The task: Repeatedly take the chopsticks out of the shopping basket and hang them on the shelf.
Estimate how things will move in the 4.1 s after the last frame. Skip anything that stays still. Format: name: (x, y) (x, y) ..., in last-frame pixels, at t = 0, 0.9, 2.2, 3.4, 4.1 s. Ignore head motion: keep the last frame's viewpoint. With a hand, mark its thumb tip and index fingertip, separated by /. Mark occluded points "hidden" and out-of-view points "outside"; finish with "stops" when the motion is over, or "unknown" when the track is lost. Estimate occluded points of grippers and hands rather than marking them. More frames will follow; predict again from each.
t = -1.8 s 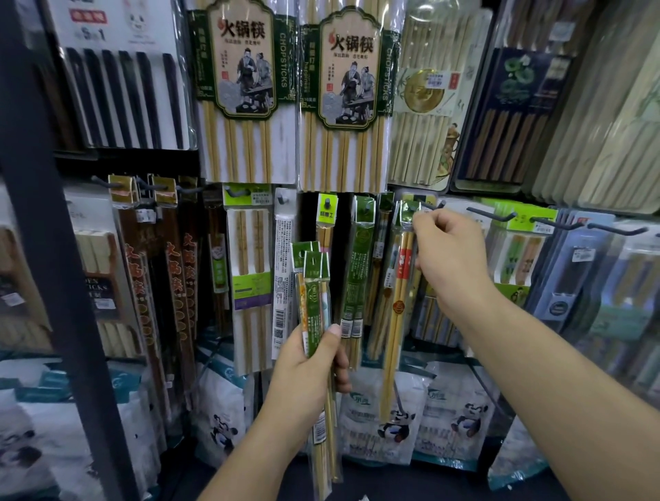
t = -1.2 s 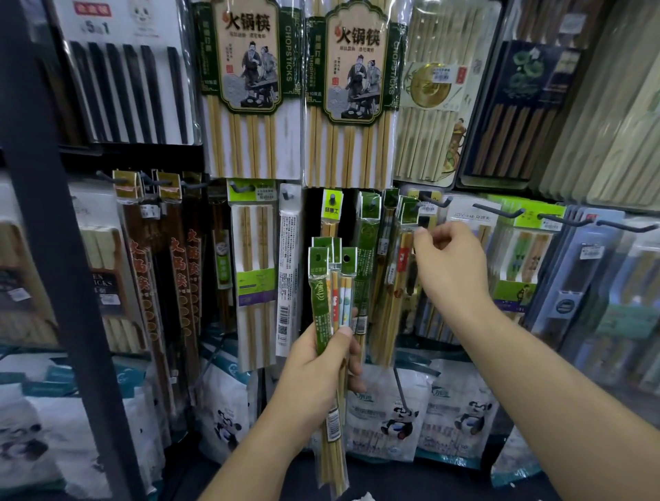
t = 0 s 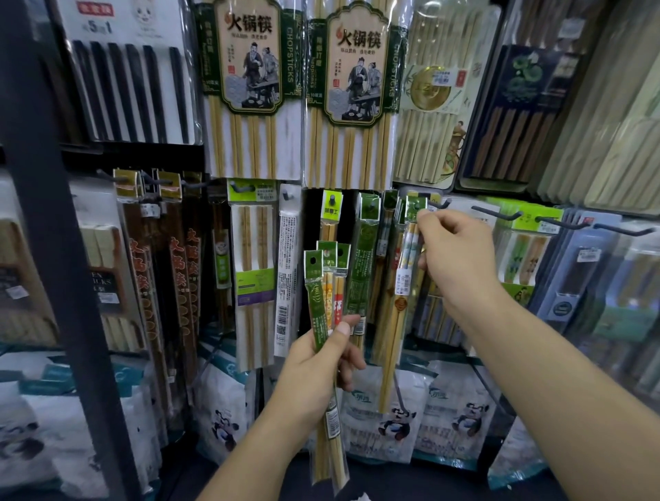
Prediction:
red-label chopstick pack: (334, 362) (358, 324) (404, 317) hidden hidden
green-backed chopstick pack: (327, 370) (343, 345) (331, 351) (386, 309) (396, 298)
orange-patterned chopstick pack: (326, 359) (340, 337) (327, 344) (341, 334) (342, 333)
left hand: (343, 322)/(361, 316) (358, 291)/(380, 311) (341, 283)/(353, 315) (350, 295)/(367, 299) (353, 297)/(367, 300)
right hand: (425, 210)/(415, 237) (376, 244)/(370, 264) (415, 223)/(413, 249) (415, 207)/(413, 216) (425, 217)/(412, 225)

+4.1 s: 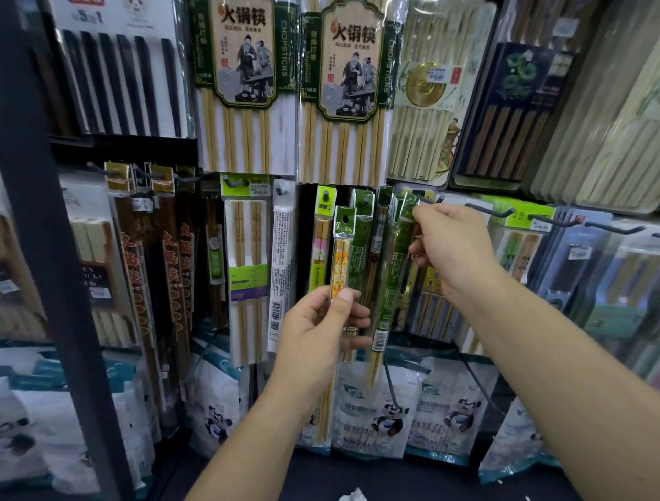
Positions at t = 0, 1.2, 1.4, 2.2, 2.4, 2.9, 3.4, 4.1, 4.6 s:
orange-patterned chopstick pack: (334, 329) (340, 324) (338, 323) (383, 327) (394, 308) (395, 303) (394, 283) (385, 273) (385, 272)
left hand: (345, 292)/(360, 295) (351, 294)/(368, 300) (351, 294)/(368, 299) (387, 297)/(399, 293) (396, 292)/(401, 279) (389, 303)/(396, 293) (395, 276)/(378, 255) (389, 234)/(381, 239) (404, 299)/(367, 288)
right hand: (418, 213)/(405, 221) (420, 209)/(416, 227) (419, 209)/(413, 231) (403, 221)/(396, 239) (419, 207)/(410, 229) (418, 208)/(414, 238) (414, 249)/(410, 241) (400, 257)/(386, 246) (413, 308)/(391, 301)

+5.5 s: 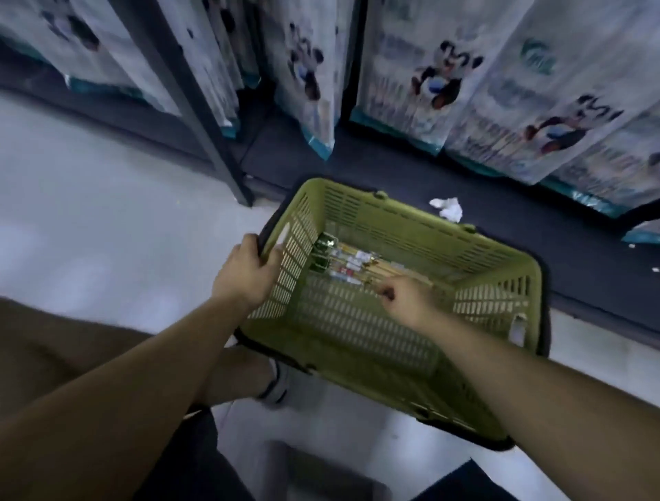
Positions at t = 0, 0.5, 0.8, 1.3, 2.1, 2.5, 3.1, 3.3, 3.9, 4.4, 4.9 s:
blue-patterned chopstick pack: hidden hidden hidden hidden hidden hidden hidden hidden (372, 284) (385, 269) (321, 232)
bunch of red-label and green chopstick packs: (369, 281) (365, 284) (366, 285) (370, 292) (380, 292) (351, 263) (320, 269) (292, 251) (283, 243) (287, 246) (307, 247)
left hand: (280, 241)/(264, 252) (279, 241)/(265, 253) (278, 241)/(263, 252) (278, 245)/(263, 251) (277, 251)/(263, 249) (333, 246)/(320, 240) (331, 252)/(325, 251) (301, 238)/(298, 237) (296, 231)/(294, 234) (300, 233)/(294, 236) (323, 231)/(329, 228)
right hand: (382, 297)/(376, 294) (372, 292)/(372, 275) (376, 293)/(376, 271) (381, 297)/(381, 290) (373, 309)/(381, 308) (350, 293)/(361, 294) (322, 268)/(324, 276) (347, 253)/(353, 263) (361, 283)/(369, 265) (373, 263)/(376, 262) (328, 230)/(322, 226)

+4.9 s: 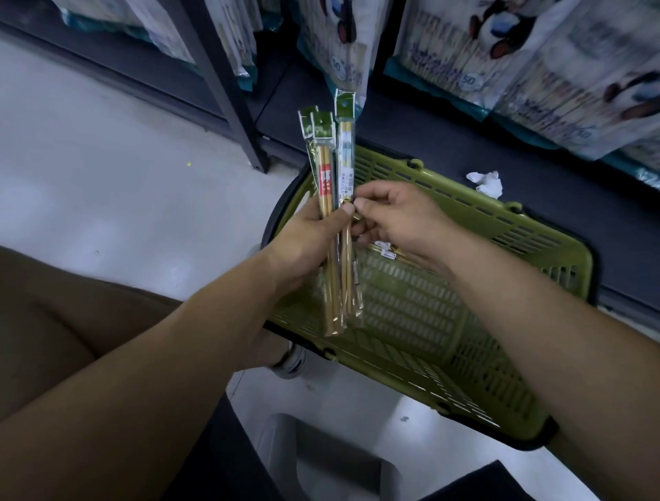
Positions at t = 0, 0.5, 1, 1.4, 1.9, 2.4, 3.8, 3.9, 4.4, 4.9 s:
orange-patterned chopstick pack: hidden (395, 256) (404, 265) (386, 235) (446, 199) outside hidden hidden hidden hidden
blue-patterned chopstick pack: (346, 207) (325, 207) (332, 205) (336, 211) hidden hidden hidden hidden hidden hidden
bunch of red-label and green chopstick packs: (329, 222) (308, 221) (314, 222) (317, 224) (409, 194) hidden hidden hidden hidden hidden
left hand: (349, 206)/(355, 203) (328, 203)/(326, 199) (333, 203)/(331, 199) (339, 200)/(341, 199) (469, 125)/(477, 141) unknown
right hand: (353, 204)/(348, 200) (389, 262)/(393, 239) (393, 260)/(398, 254) (374, 236)/(388, 240) (441, 159)/(489, 105) unknown

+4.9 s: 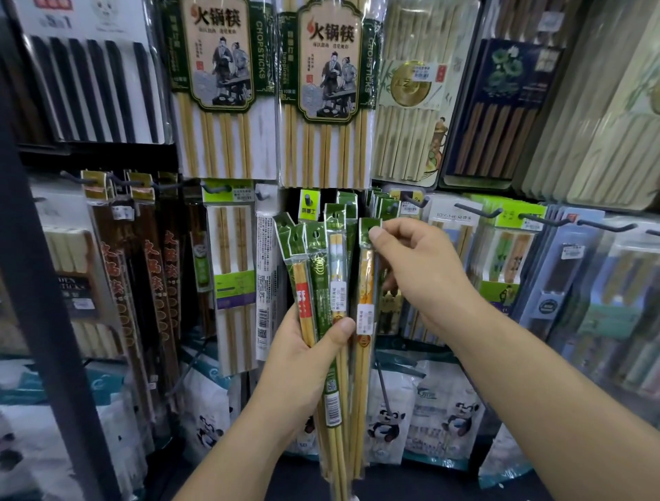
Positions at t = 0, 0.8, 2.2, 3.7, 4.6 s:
orange-patterned chopstick pack: (364, 346) (380, 297) (377, 304) hidden hidden
blue-patterned chopstick pack: (339, 336) (330, 337) (350, 335) (375, 305) hidden
green-backed chopstick pack: (328, 356) (317, 355) (331, 361) (331, 363) (369, 328)
left hand: (350, 320)/(339, 300) (337, 323)/(333, 313) (356, 330)/(348, 315) (363, 337)/(356, 325) (322, 309)/(330, 325)
right hand: (373, 226)/(368, 241) (407, 199)/(398, 226) (363, 236)/(355, 250) (343, 254)/(344, 260) (402, 211)/(394, 222)

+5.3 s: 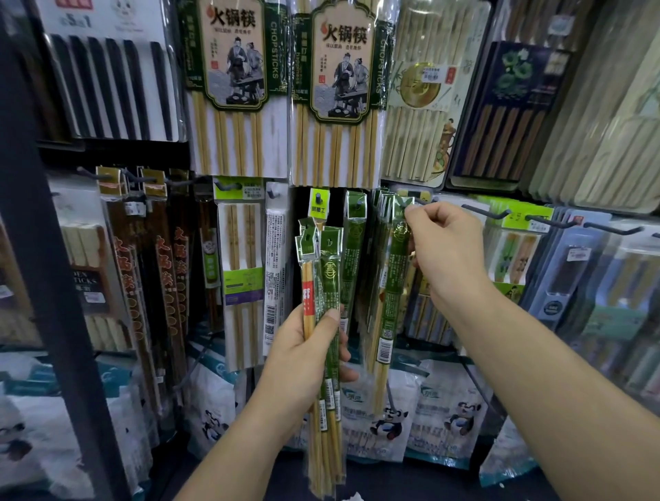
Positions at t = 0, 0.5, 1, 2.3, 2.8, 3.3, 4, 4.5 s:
green-backed chopstick pack: (390, 308) (387, 292) hidden hidden hidden hidden hidden hidden
green-backed chopstick pack: (332, 351) (345, 349) (381, 307) (386, 315) (387, 304) (387, 304) hidden hidden
green-backed chopstick pack: hidden (337, 349) (332, 343) (327, 341) (334, 337) (377, 306) (381, 308) (390, 300)
left hand: (336, 310)/(346, 315) (357, 321)/(357, 318) (340, 309)/(343, 314) (344, 315)/(355, 310) (346, 315)/(355, 310) (345, 314)/(354, 296) (345, 314)/(355, 300) (349, 312)/(352, 314)
right hand: (410, 207)/(407, 225) (390, 226)/(390, 254) (413, 202)/(409, 227) (412, 213)/(423, 239) (408, 217)/(410, 238) (409, 206)/(403, 232) (412, 208)/(414, 233) (411, 216)/(412, 243)

